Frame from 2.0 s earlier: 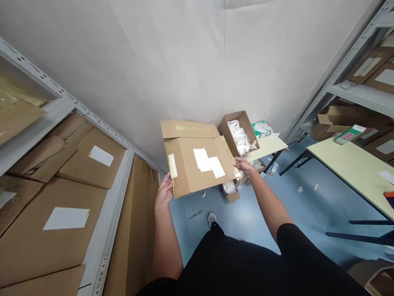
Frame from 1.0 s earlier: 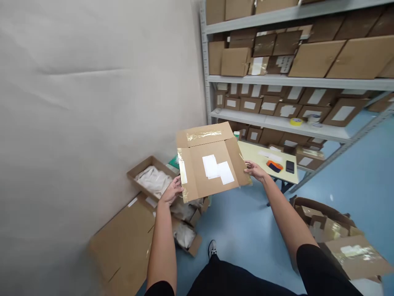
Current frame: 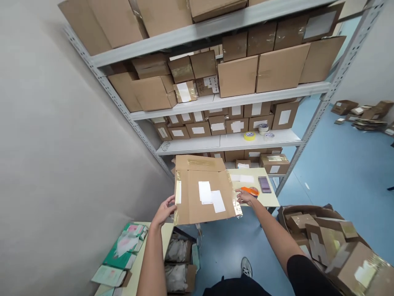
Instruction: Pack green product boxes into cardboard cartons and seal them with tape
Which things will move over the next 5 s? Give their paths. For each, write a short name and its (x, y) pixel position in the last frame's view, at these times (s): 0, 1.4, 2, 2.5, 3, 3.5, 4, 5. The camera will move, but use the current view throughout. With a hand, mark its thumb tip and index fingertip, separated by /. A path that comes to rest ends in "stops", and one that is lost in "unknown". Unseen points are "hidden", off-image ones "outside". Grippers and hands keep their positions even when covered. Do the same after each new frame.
brown cardboard carton: (204, 190) (220, 173) (213, 173) (211, 177) stops
right hand: (237, 200)/(235, 192) (234, 180)/(235, 177) (236, 169)/(235, 165) (232, 166)/(232, 164) unknown

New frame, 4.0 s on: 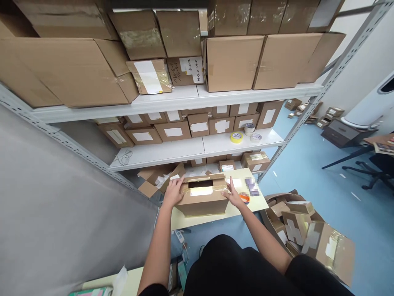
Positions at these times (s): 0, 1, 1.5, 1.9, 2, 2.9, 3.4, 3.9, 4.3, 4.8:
brown cardboard carton: (203, 194) (199, 191) (200, 196) (201, 199) (201, 198) (218, 204) stops
orange and blue tape dispenser: (244, 197) (242, 191) (244, 190) (250, 187) (252, 187) (233, 186) (230, 192) (221, 194) (206, 190) (203, 188)
left hand: (186, 192)/(184, 177) (194, 193)/(183, 183) (194, 195)/(184, 186) (194, 199)/(183, 191) (194, 198)/(183, 191) (213, 198)/(204, 189) (218, 191)/(219, 184) (203, 181)/(203, 182) (190, 187)/(190, 188) (188, 190)/(190, 192)
right hand: (222, 192)/(227, 177) (240, 189)/(245, 182) (240, 201)/(241, 198) (243, 196)/(245, 197) (246, 196)/(248, 198) (228, 193)/(227, 191) (227, 195)/(227, 193) (222, 196)/(223, 193) (211, 187)/(219, 190) (212, 185)/(219, 190)

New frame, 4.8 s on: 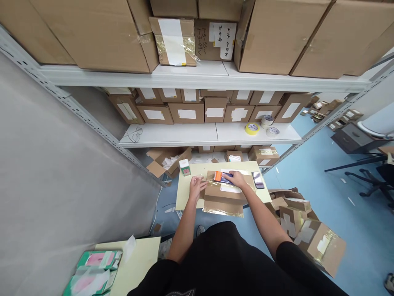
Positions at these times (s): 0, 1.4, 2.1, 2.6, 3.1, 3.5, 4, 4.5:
brown cardboard carton: (224, 193) (224, 192) (225, 192) (225, 193) (227, 193) (229, 190) (232, 188) (235, 188)
orange and blue tape dispenser: (222, 177) (219, 180) (218, 181) (217, 181) (217, 181) (241, 181) (271, 187) (259, 184)
left hand: (200, 176)/(200, 178) (197, 177)/(196, 180) (207, 182)/(206, 185) (203, 179)/(204, 179) (207, 177)/(205, 177) stops
right hand: (223, 174)/(229, 180) (219, 178)/(228, 182) (219, 179)/(227, 182) (217, 179)/(225, 181) (215, 179)/(223, 177) (238, 180)/(247, 178) (268, 184)/(277, 187) (256, 184)/(261, 184)

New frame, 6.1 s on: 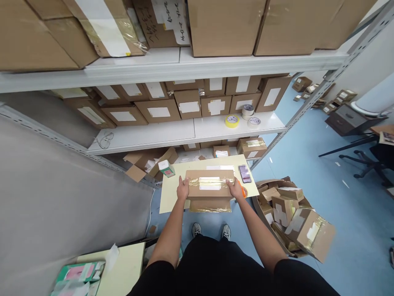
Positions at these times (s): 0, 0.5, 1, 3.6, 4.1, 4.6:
brown cardboard carton: (209, 188) (199, 186) (192, 178) (195, 182) (199, 181) (202, 185)
right hand: (227, 180)/(231, 176) (221, 181)/(224, 173) (219, 177)/(222, 171) unknown

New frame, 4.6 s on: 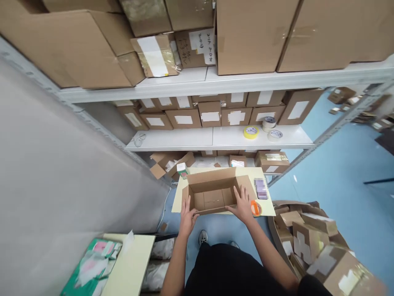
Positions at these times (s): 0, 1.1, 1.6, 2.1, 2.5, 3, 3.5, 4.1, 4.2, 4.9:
brown cardboard carton: (214, 192) outside outside outside outside outside outside (221, 207) (220, 195) (207, 189)
white packing sheet: hidden hidden hidden hidden outside outside (202, 189) stops
left hand: (196, 213)/(198, 215) outside outside outside outside outside outside (205, 234)/(207, 234) (203, 217)/(204, 217) (183, 180)/(183, 173)
right hand: (227, 206)/(234, 187) outside outside unknown

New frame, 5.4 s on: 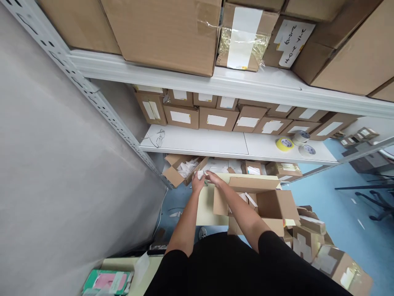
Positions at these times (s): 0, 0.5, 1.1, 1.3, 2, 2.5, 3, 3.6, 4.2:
brown cardboard carton: (255, 206) (255, 206) (255, 206) (255, 206) (252, 200) (261, 207) (269, 236) outside outside
green product box: (201, 176) (201, 177) (221, 179) (245, 193) (251, 206) outside stops
left hand: (204, 176)/(198, 172) (198, 176)/(194, 169) (208, 183)/(205, 175) (233, 192)/(231, 184) (241, 221)/(237, 207) (238, 222)/(238, 224) (253, 268)/(252, 269) outside outside
right hand: (205, 171)/(203, 172) (208, 168)/(207, 167) (238, 185)/(239, 176) (263, 199)/(264, 191) (267, 209)/(269, 199) (287, 217)/(285, 204) (297, 242)/(289, 224) outside outside

